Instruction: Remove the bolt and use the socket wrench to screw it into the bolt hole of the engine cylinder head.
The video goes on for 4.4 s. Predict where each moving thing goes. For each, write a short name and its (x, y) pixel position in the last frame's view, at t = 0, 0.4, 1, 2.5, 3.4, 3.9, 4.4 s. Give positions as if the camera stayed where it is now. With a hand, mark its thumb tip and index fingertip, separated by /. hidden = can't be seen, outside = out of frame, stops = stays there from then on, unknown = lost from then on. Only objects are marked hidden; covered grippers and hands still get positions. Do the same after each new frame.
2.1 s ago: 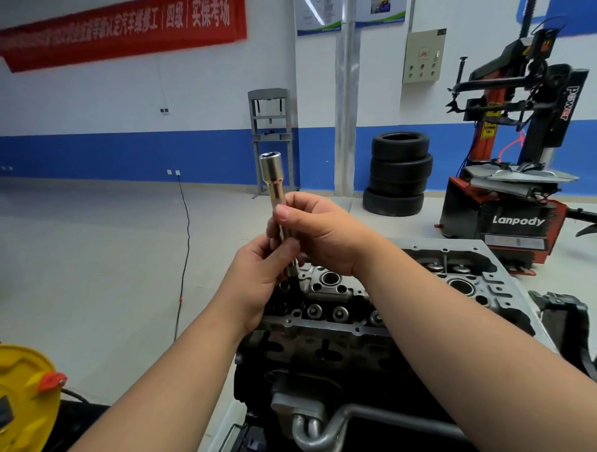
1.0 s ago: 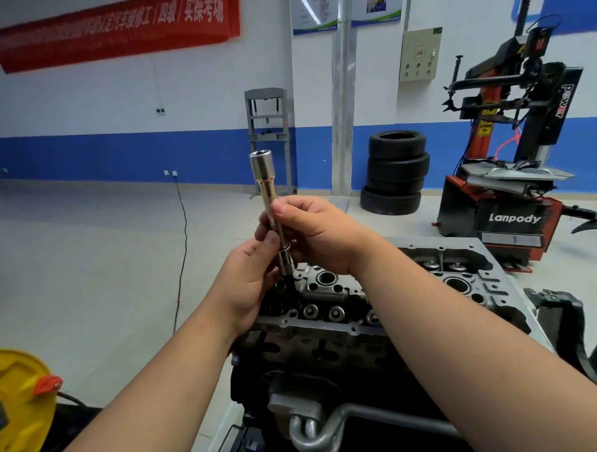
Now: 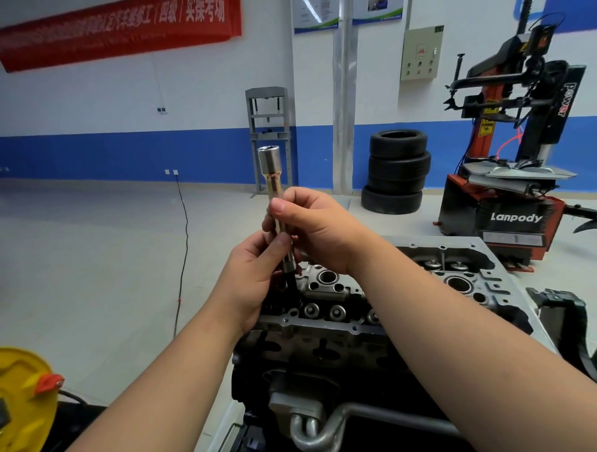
right hand: (268, 204)/(273, 216) (270, 203)/(266, 212) (270, 199)/(269, 211) (270, 196)/(258, 218) (264, 209)/(271, 218) (269, 199)/(261, 207) (269, 191)/(258, 220)

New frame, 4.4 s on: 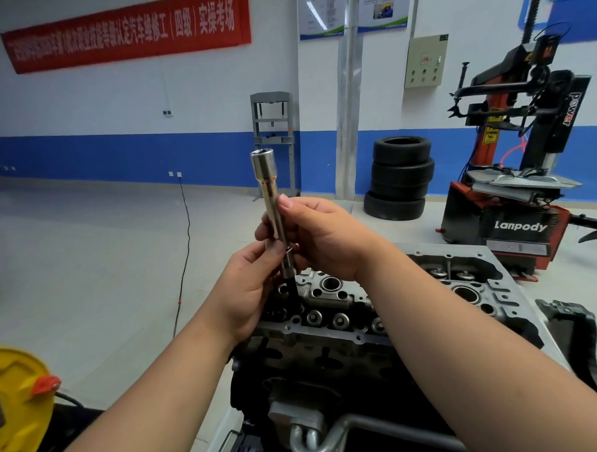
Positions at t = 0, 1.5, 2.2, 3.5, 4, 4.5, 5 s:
left hand: (283, 242)/(301, 246) (292, 234)/(305, 237) (283, 236)/(307, 244) (293, 236)/(305, 239) (287, 234)/(307, 242) (290, 240)/(307, 239) (297, 240)/(301, 239)
right hand: (274, 196)/(262, 224) (274, 201)/(262, 220) (275, 196)/(258, 223) (272, 198)/(264, 215) (271, 202)/(265, 221) (272, 205)/(269, 221) (275, 197)/(270, 213)

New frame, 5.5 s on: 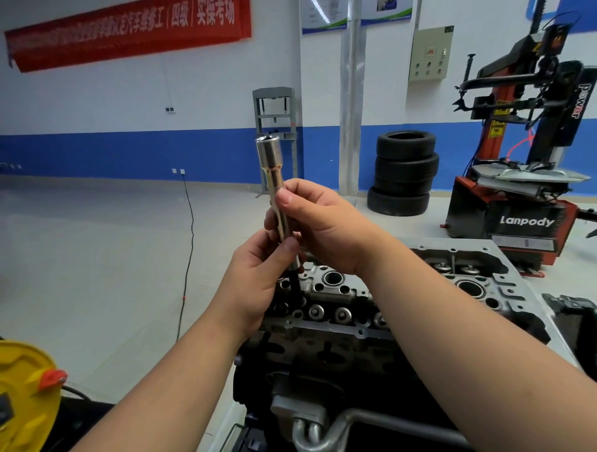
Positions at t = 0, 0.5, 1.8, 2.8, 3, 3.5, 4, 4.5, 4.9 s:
chrome socket extension wrench with black bit: (282, 216) (284, 216) (282, 216) (273, 223) (288, 223) (281, 224) (281, 225) (282, 231) (284, 229)
left hand: (295, 230)/(303, 236) (300, 230)/(304, 235) (288, 230)/(305, 235) (312, 234)/(307, 247) (292, 231)/(313, 244) (299, 235)/(309, 255) (299, 233)/(309, 261) (302, 239)/(302, 257) (292, 234)/(309, 254)
right hand: (275, 194)/(273, 208) (273, 192)/(273, 207) (277, 188)/(259, 206) (234, 109)/(232, 165) (266, 132)/(270, 162) (256, 131)/(258, 169) (260, 151)/(255, 170) (270, 140)/(257, 163) (258, 141)/(261, 171)

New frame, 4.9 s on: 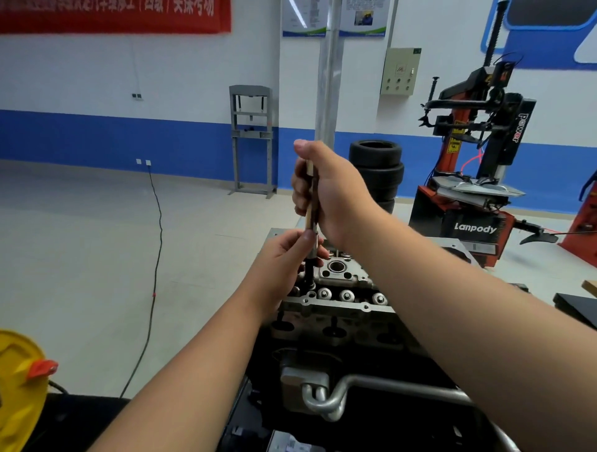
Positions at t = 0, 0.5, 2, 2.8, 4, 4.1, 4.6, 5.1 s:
left hand: (315, 227)/(326, 244) (314, 225)/(330, 248) (318, 228)/(328, 245) (320, 239)/(304, 241) (328, 232)/(314, 238) (323, 228)/(327, 239) (321, 236)/(313, 242) (320, 232)/(315, 244)
right hand: (297, 149)/(301, 174) (295, 153)/(311, 178) (304, 142)/(305, 169) (276, 155)/(302, 166) (299, 152)/(289, 163) (302, 150)/(298, 165) (294, 154)/(291, 173) (305, 144)/(299, 170)

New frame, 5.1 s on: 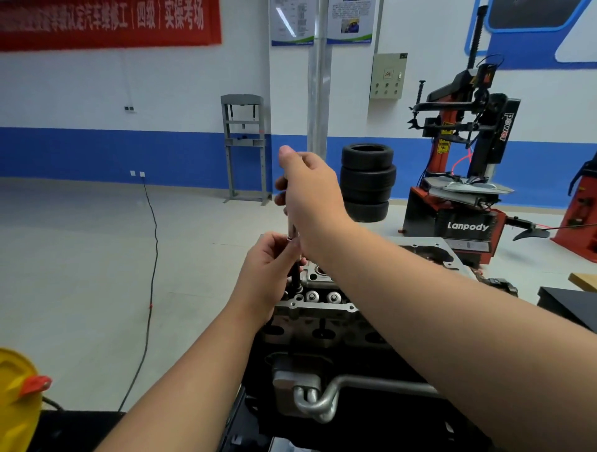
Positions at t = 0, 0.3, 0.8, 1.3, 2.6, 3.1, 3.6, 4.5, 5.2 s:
left hand: (304, 237)/(300, 248) (293, 231)/(313, 251) (298, 237)/(304, 245) (305, 240)/(298, 246) (292, 230)/(310, 246) (310, 249)/(297, 249) (302, 234)/(305, 243) (299, 234)/(308, 244) (291, 232)/(310, 246)
right hand: (284, 153)/(279, 178) (273, 146)/(285, 181) (279, 157)/(273, 187) (280, 166)/(277, 179) (281, 148)/(292, 181) (268, 152)/(277, 183) (280, 164)/(278, 185) (270, 156)/(292, 177) (274, 157)/(294, 180)

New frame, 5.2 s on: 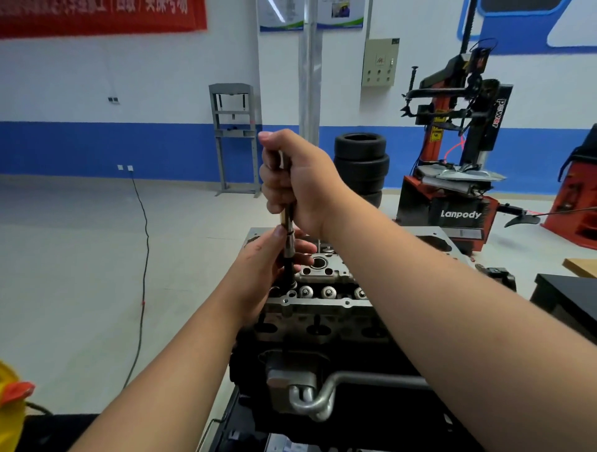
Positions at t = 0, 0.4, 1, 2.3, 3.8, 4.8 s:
left hand: (282, 225)/(303, 239) (304, 244)/(290, 240) (296, 233)/(302, 244) (291, 230)/(295, 239) (286, 223)/(305, 239) (290, 226)/(296, 241)
right hand: (260, 142)/(281, 167) (268, 148)/(262, 167) (269, 140)/(263, 165) (261, 146)/(262, 165) (259, 144)/(279, 167) (258, 145)/(265, 169)

